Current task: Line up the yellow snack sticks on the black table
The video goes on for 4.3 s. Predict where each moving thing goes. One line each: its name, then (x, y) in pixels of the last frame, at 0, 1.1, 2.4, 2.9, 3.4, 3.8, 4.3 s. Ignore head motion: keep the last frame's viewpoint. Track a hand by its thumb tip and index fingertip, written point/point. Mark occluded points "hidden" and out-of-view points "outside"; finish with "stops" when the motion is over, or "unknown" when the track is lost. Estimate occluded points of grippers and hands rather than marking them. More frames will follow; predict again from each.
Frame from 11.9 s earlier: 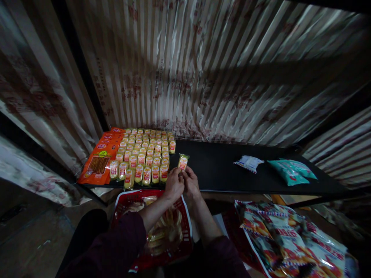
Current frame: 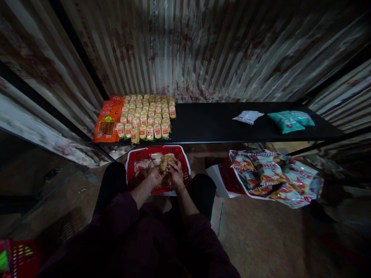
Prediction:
yellow snack packet with red label: (163, 164) (164, 165) (167, 162) (171, 159) (175, 156) (181, 144) (180, 132)

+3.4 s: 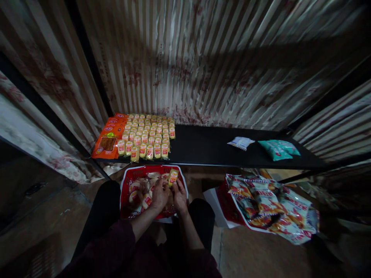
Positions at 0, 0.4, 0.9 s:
yellow snack packet with red label: (173, 178) (180, 166) (178, 153)
left hand: (165, 187)/(168, 185) (172, 177)/(177, 171) (173, 165)/(176, 157)
right hand: (175, 182)/(173, 176) (181, 170)/(181, 166) (180, 158)/(181, 154)

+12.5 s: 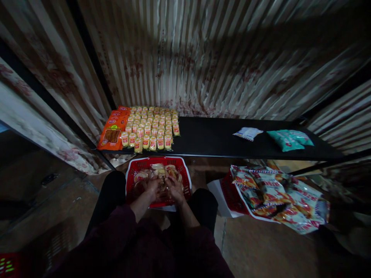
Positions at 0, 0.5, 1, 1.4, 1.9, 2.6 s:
yellow snack packet with red label: (162, 179) (168, 175) (170, 173) (175, 168) (179, 155) (182, 140)
right hand: (165, 179)/(165, 176) (170, 178)/(168, 177) (171, 178)/(170, 174) (177, 173)/(175, 168) (181, 162)/(181, 156) (183, 146)/(184, 142)

